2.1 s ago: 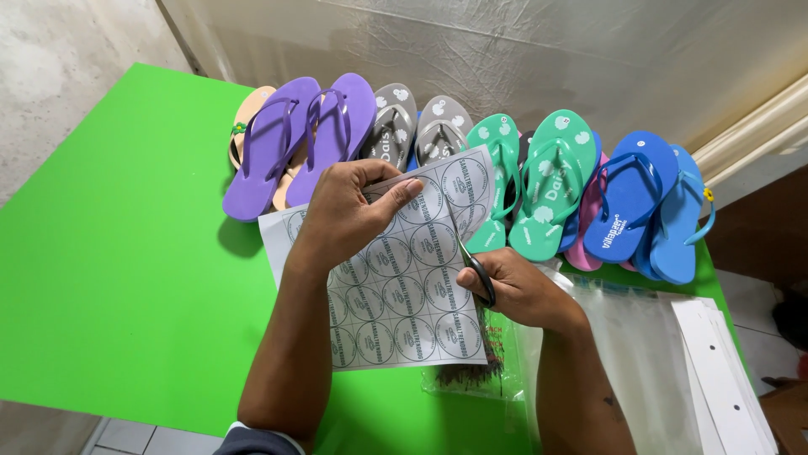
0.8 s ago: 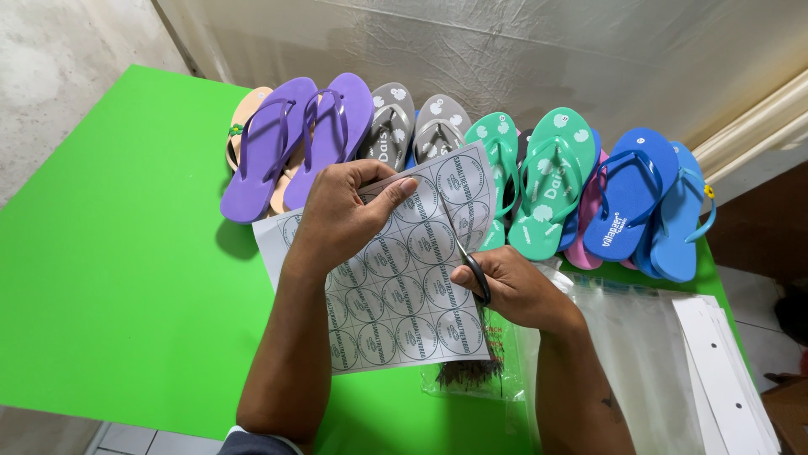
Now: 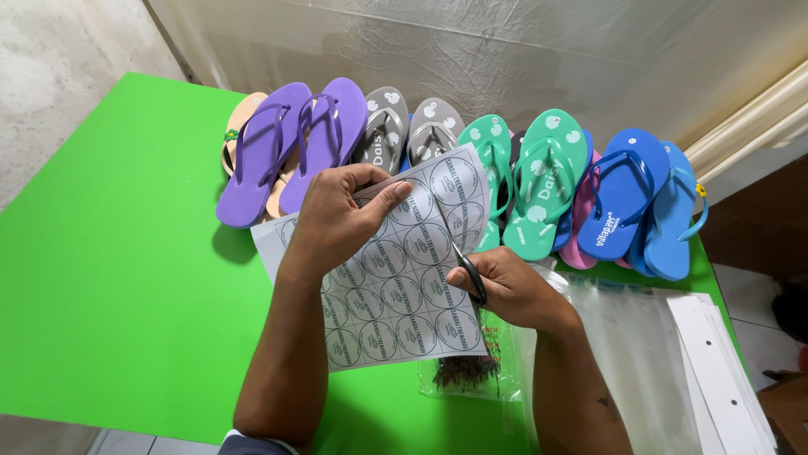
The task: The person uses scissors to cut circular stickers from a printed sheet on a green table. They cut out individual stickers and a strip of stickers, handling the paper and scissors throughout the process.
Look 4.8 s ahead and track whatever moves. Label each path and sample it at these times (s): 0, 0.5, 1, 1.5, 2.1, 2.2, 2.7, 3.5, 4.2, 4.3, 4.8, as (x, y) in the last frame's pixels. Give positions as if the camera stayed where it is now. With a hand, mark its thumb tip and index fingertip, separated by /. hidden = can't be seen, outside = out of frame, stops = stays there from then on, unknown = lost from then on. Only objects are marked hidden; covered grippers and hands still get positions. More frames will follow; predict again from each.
printed sticker sheet: (372, 268) (377, 271) (376, 271) (377, 271) (383, 276) stops
left hand: (405, 184)/(405, 198) (415, 188)/(415, 202) (414, 187)/(414, 200) (413, 187)/(415, 200) (425, 197)/(425, 208) (428, 197)/(430, 209) (427, 195)/(429, 205) (425, 194)/(427, 205) (433, 205)/(434, 215) stops

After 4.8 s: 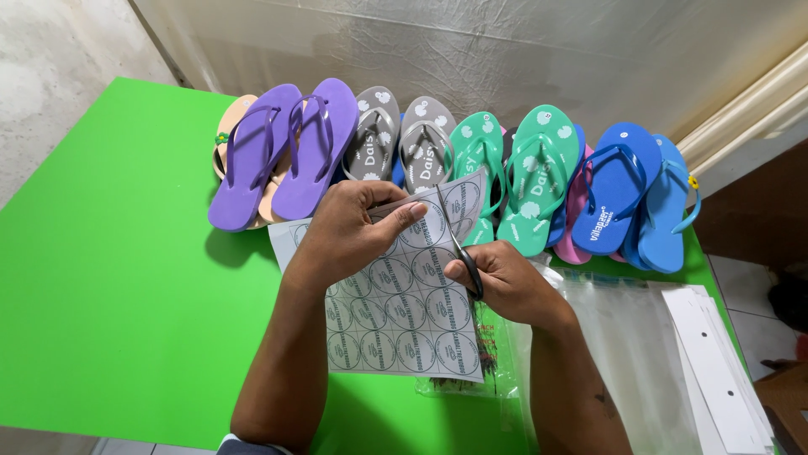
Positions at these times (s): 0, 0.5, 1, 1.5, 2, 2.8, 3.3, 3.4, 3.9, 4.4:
black-handled scissors: (461, 253) (461, 251) (473, 234) (546, 201) (542, 228) (531, 262) (520, 260) (519, 260) (548, 238) (540, 279)
printed sticker sheet: (380, 281) (381, 281) (356, 281) (287, 319) stops
strip of four stickers: hidden hidden (445, 246) (442, 361) (442, 361) (442, 361) (442, 361) (443, 365) (461, 264) (460, 263)
left hand: (421, 202)/(423, 210) (422, 202)/(424, 209) (397, 200)/(396, 206) (337, 196)/(319, 176) (357, 194)/(338, 172) (465, 293)/(457, 259) (421, 322)/(418, 265) (419, 322)/(419, 268) (401, 254)/(391, 236) (407, 255)/(397, 243)
right hand: (444, 260)/(481, 293) (443, 262)/(478, 292) (455, 234)/(463, 276) (546, 210)/(497, 247) (529, 237)/(509, 251) (507, 255)/(507, 253) (495, 258)/(501, 260) (493, 256)/(501, 259) (542, 231)/(509, 238) (503, 261)/(527, 260)

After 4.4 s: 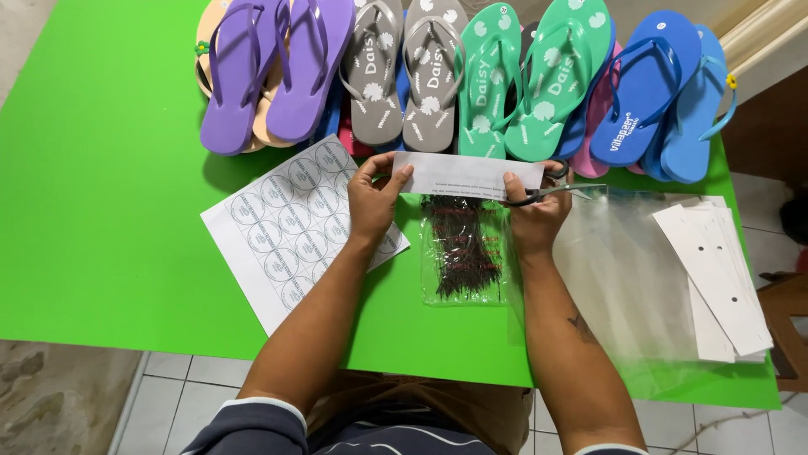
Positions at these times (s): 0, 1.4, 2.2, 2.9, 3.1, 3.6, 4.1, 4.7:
black-handled scissors: (550, 188) (557, 190) (573, 182) (687, 154) (661, 122) (576, 74) (583, 58) (575, 76)
strip of four stickers: (467, 177) (472, 182) (478, 160) (438, 152) (446, 127) (508, 99) (447, 73) (475, 121)
left hand: (412, 168)/(401, 156) (411, 170)/(402, 158) (448, 170)/(442, 169) (428, 166)/(430, 168) (436, 123)/(438, 119) (475, 122)/(475, 104) (452, 83)/(451, 74) (466, 112)/(479, 112)
right hand: (512, 172)/(537, 169) (521, 171)/(546, 169) (535, 160)/(542, 162) (662, 131)/(632, 134) (601, 101)/(600, 105) (507, 81)/(551, 48) (536, 68)/(543, 66) (506, 84)/(532, 68)

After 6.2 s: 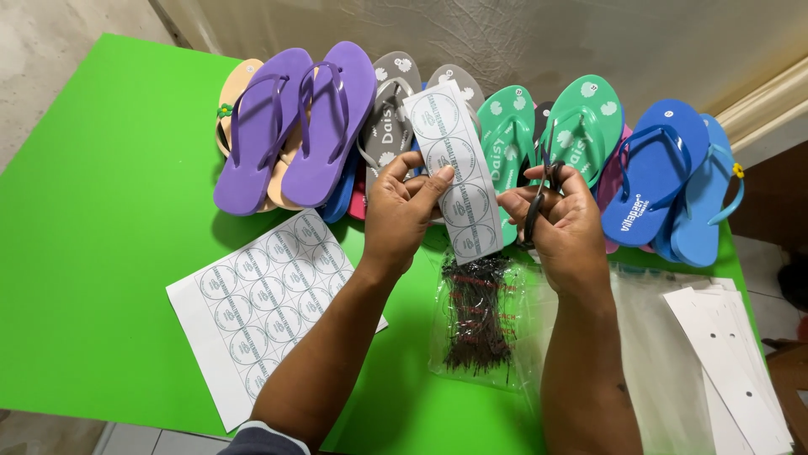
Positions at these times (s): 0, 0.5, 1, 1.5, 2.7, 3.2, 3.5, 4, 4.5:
black-handled scissors: (545, 187) (531, 189) (571, 178) (593, 177) (479, 221) stops
strip of four stickers: (456, 171) (431, 154) (462, 180) (453, 169) (432, 159) stops
left hand: (452, 168)/(444, 157) (418, 151)/(409, 151) (486, 201)/(471, 206) (476, 195)/(471, 197) (469, 169)/(462, 169) (467, 170)/(461, 169) (469, 170)/(463, 169) (466, 172)/(460, 175) (463, 167)/(458, 167)
right hand: (506, 196)/(531, 176) (496, 209)/(523, 181) (526, 199)/(561, 172) (549, 187)/(576, 171) (461, 228)/(456, 270) (463, 226)/(459, 269) (461, 226)/(461, 271) (461, 224)/(459, 268) (455, 225)/(456, 274)

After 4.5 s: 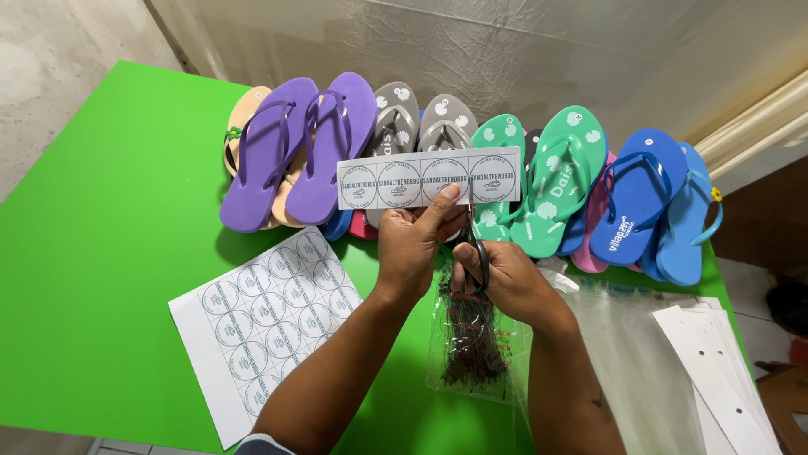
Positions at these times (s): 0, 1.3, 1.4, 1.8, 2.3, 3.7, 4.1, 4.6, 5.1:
left hand: (461, 187)/(456, 188) (457, 181)/(452, 182) (458, 181)/(451, 182) (448, 176)/(445, 177) (467, 187)/(461, 186) (466, 183)/(459, 187) (465, 190)/(460, 194) (472, 195)/(470, 205) (472, 197)/(472, 207)

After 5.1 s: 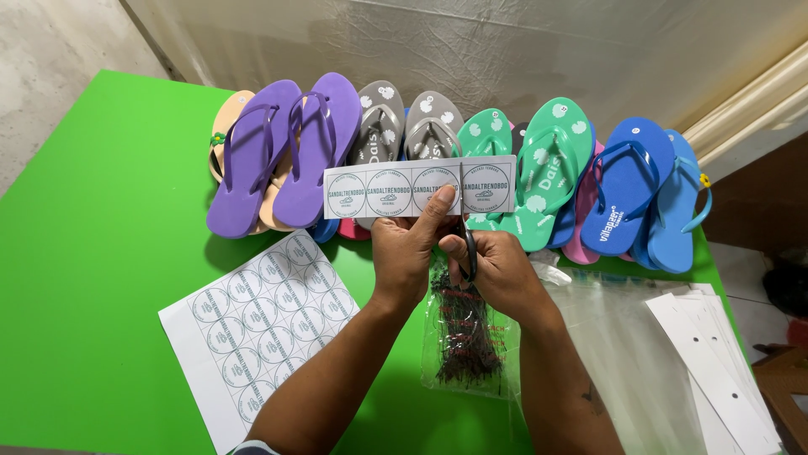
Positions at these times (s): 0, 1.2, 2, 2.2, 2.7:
black-handled scissors: (465, 227) (471, 228) (470, 227) (470, 227) (454, 246)
strip of four stickers: (420, 187) (427, 189) (426, 190) (425, 191) (402, 178)
left hand: (455, 194)/(455, 204) (458, 187)/(458, 197) (464, 198)/(459, 196) (460, 197)/(455, 198) (434, 185)/(425, 180)
right hand: (445, 231)/(452, 275) (451, 231)/(458, 274) (449, 230)/(458, 275) (448, 230)/(459, 277) (433, 260)/(449, 295)

